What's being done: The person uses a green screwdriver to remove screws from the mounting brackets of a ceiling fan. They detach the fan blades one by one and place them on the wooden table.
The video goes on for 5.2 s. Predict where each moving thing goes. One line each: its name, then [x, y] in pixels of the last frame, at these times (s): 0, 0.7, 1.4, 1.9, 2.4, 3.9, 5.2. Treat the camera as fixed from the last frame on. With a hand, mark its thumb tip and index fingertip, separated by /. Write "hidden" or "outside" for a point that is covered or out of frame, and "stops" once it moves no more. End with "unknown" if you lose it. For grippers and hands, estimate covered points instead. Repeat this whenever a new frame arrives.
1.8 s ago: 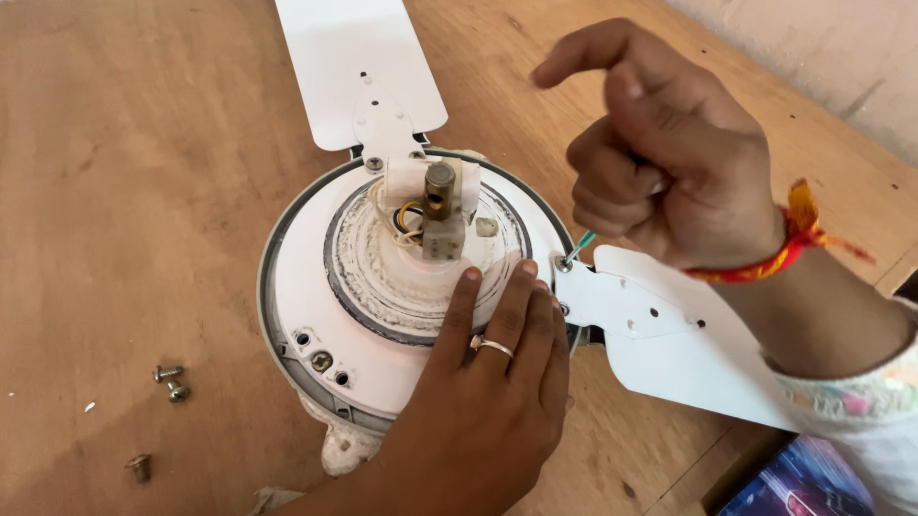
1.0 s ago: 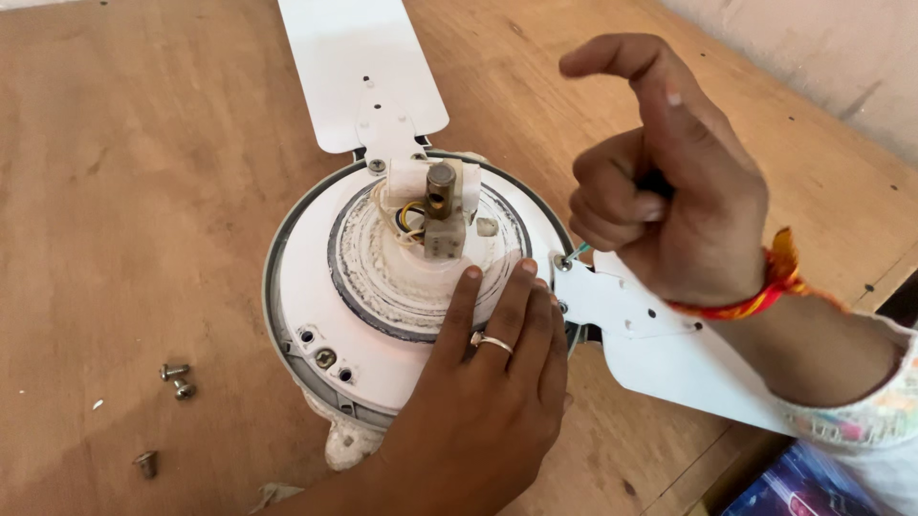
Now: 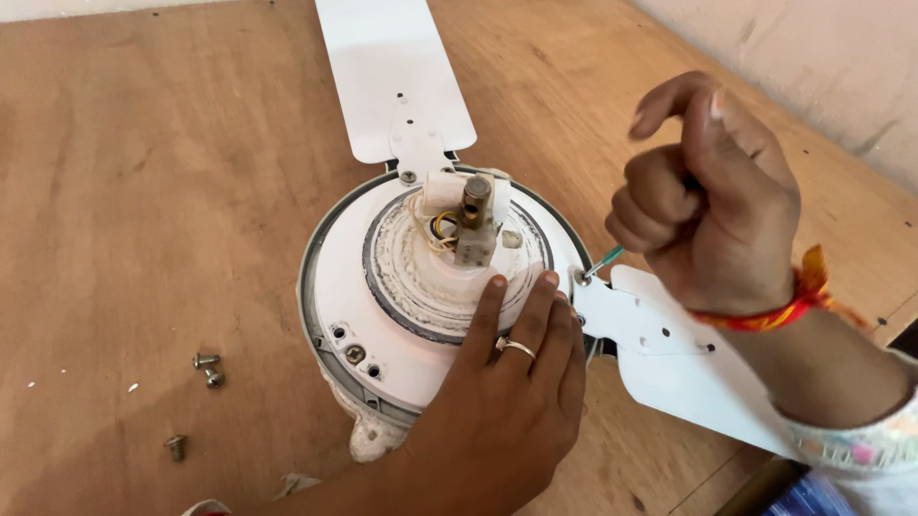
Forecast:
green screwdriver: [643, 229] [643, 233] [643, 237] [615, 223] [638, 221] [662, 219] [669, 212]
right hand: [717, 105]/[651, 142] [645, 181]/[605, 129] [634, 120]/[673, 48] [603, 118]/[540, 71] [644, 138]/[664, 135] [666, 244]/[660, 184] [644, 206]/[700, 159]

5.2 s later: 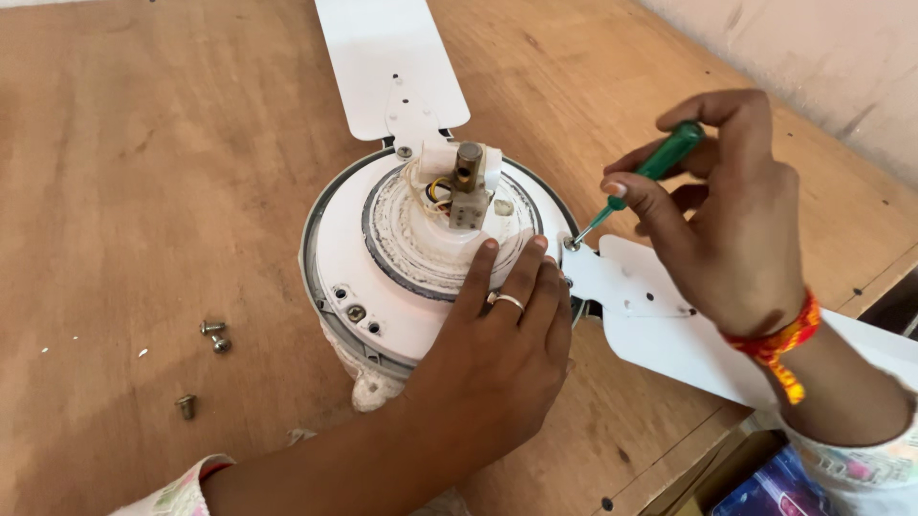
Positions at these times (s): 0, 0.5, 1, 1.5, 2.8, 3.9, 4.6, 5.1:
green screwdriver: [645, 173] [643, 201] [639, 177] [635, 174] [649, 185] [638, 172] [656, 183] [641, 176]
left hand: [550, 352]/[552, 289] [544, 349]/[548, 282] [560, 344]/[551, 281] [553, 348]/[550, 287] [638, 217]/[626, 85] [659, 182]/[626, 162] [652, 188]/[690, 137] [640, 196]/[646, 159]
right hand: [623, 169]/[674, 123] [648, 197]/[638, 144] [625, 158]/[647, 111] [632, 159]/[635, 110] [648, 176]/[653, 90] [603, 278]/[584, 250] [591, 265]/[576, 247] [596, 273]/[582, 255]

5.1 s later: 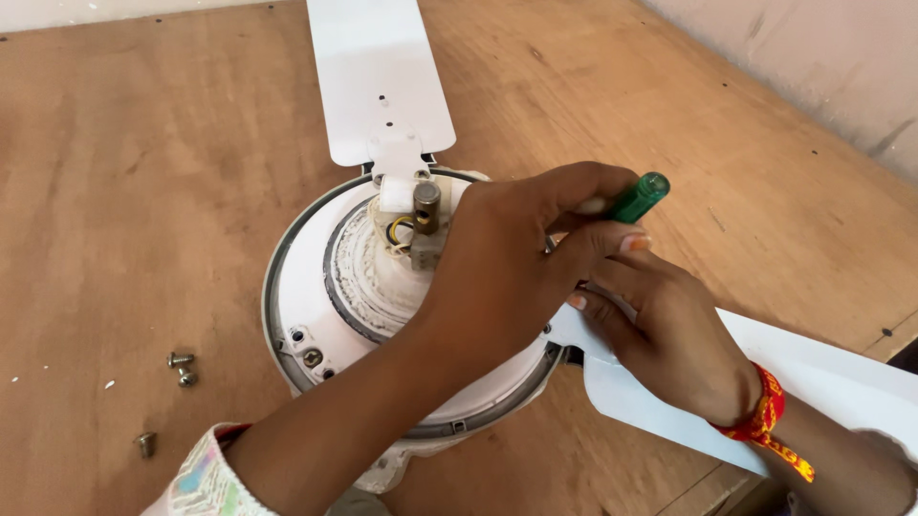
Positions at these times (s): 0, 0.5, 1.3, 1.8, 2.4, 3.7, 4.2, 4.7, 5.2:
green screwdriver: [622, 211] [581, 231] [624, 228] [656, 212] [633, 217] [587, 226] [595, 238] [631, 246] [650, 237]
left hand: [621, 234]/[629, 192] [639, 225]/[601, 205] [672, 252]/[677, 177] [610, 215]/[626, 153] [526, 273]/[533, 280] [530, 287]/[511, 296] [535, 285]/[517, 294] [541, 284]/[525, 289] [532, 385]/[524, 313]
right hand: [586, 307]/[571, 286] [587, 313]/[567, 290] [621, 291]/[624, 236] [630, 247]/[650, 189] [672, 192]/[684, 184] [551, 146]/[543, 64] [619, 102]/[546, 113] [597, 224]/[651, 169] [614, 223]/[666, 174]

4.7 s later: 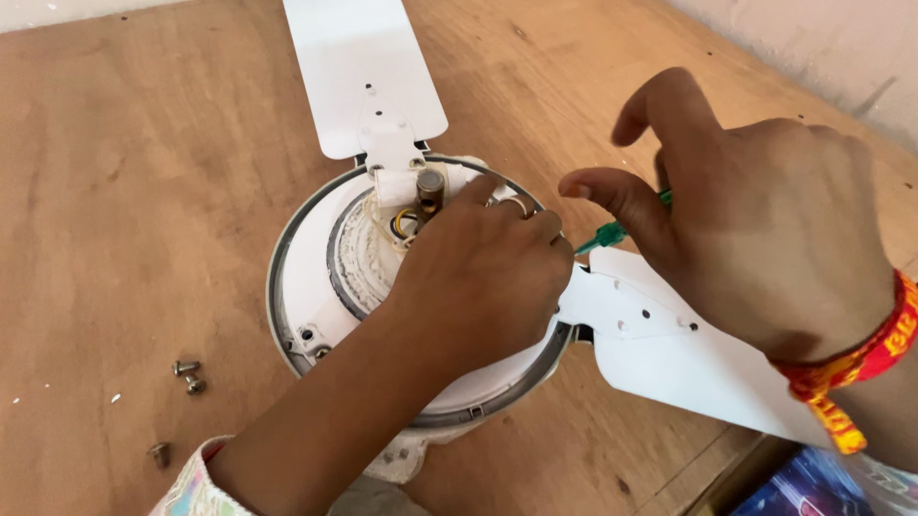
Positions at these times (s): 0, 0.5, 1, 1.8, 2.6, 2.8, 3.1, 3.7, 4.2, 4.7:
green screwdriver: [638, 218] [659, 207] [624, 179] [617, 174] [694, 231] [882, 297] [848, 267] [639, 171] [629, 170] [620, 191]
left hand: [547, 262]/[530, 267] [544, 364]/[531, 292] [549, 363]/[528, 302] [546, 371]/[524, 295] [540, 349]/[536, 299] [531, 295]/[549, 276] [687, 315]/[706, 201] [634, 210]/[625, 179] [628, 208]/[618, 176] [637, 216]/[594, 198]
right hand: [603, 197]/[656, 137] [621, 194]/[675, 140] [615, 172]/[628, 121] [607, 163]/[601, 109] [709, 239]/[670, 210] [805, 259]/[786, 225] [866, 253]/[862, 215] [664, 144]/[685, 120] [633, 159]/[663, 122] [650, 172]/[644, 143]

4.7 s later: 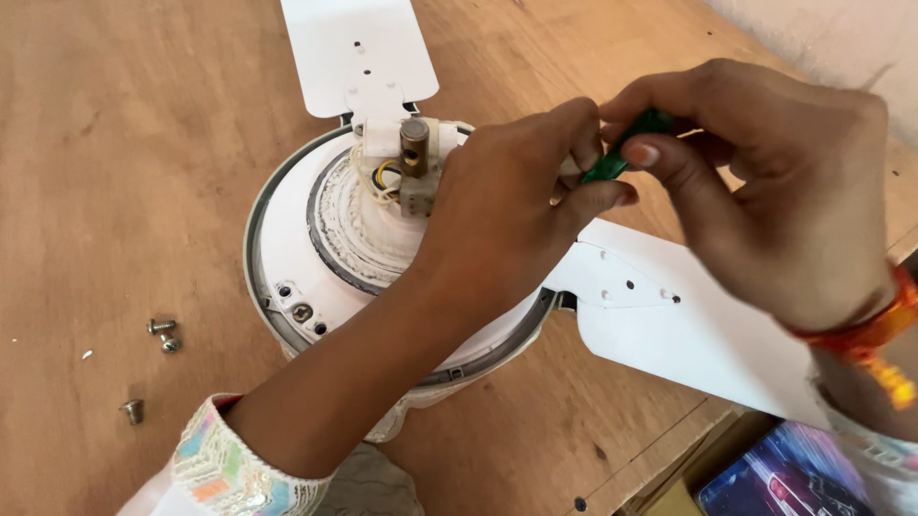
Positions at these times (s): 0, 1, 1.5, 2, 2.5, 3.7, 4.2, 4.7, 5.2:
green screwdriver: [614, 162] [633, 146] [629, 154] [613, 167] [613, 155] [608, 198] [769, 319] [888, 409] hidden
white fan blade: [739, 330] [739, 330] [739, 330] [739, 330] [739, 330] [739, 330] [739, 330] [778, 340] [792, 339]
small metal screw: hidden hidden hidden hidden [548, 220] [551, 230] [150, 391] stops
left hand: [630, 189]/[587, 170] [621, 181]/[631, 163] [615, 186]/[595, 193] [613, 193]/[612, 157] [626, 334]/[625, 264] [613, 336]/[613, 269] [604, 329]/[609, 266] [579, 274]/[580, 279] [571, 240]/[556, 251]
right hand: [644, 142]/[639, 112] [660, 108]/[636, 51] [654, 250]/[700, 97] [710, 78]/[665, 113] [649, 59]/[599, 1] [682, 62]/[607, 52] [699, 430]/[704, 286] [754, 365]/[714, 301] [794, 380]/[757, 311]

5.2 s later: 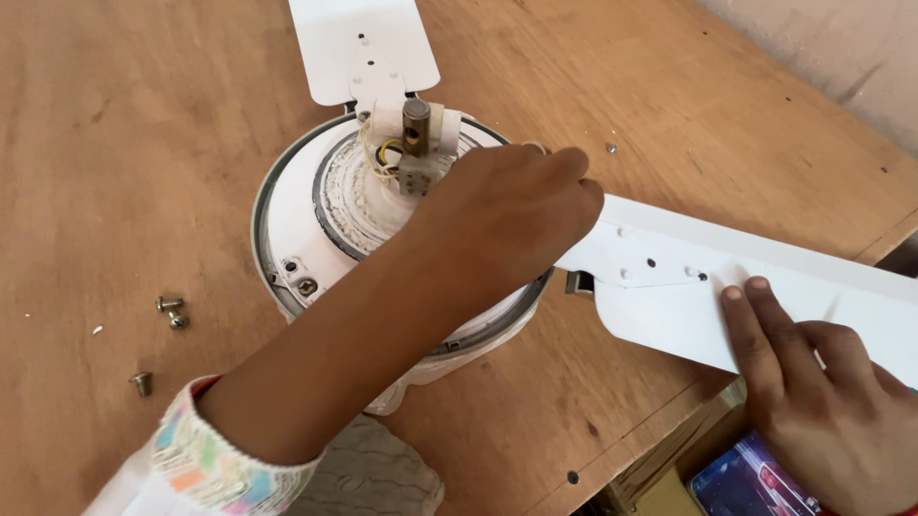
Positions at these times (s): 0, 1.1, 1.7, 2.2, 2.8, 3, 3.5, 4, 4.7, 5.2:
green screwdriver: hidden hidden [298, 83] [372, 235] [584, 232] [604, 197] [587, 185] [576, 182] [565, 182] [564, 183]
white fan blade: [767, 301] [389, 149] [131, 125] outside outside outside [10, 163] [28, 163] [17, 170] outside
left hand: [562, 214]/[548, 225] [143, 362]/[133, 352] outside/[76, 274] outside outside outside outside outside [48, 300]/[18, 213] [97, 320]/[76, 235]
right hand: [774, 352]/[739, 286] [448, 201]/[388, 184] [143, 173]/[51, 173] [224, 286]/[144, 268] [435, 245]/[429, 228] [473, 212]/[462, 199] [480, 210]/[471, 203] [475, 211]/[466, 205] [470, 215]/[462, 212] [469, 217]/[461, 213]

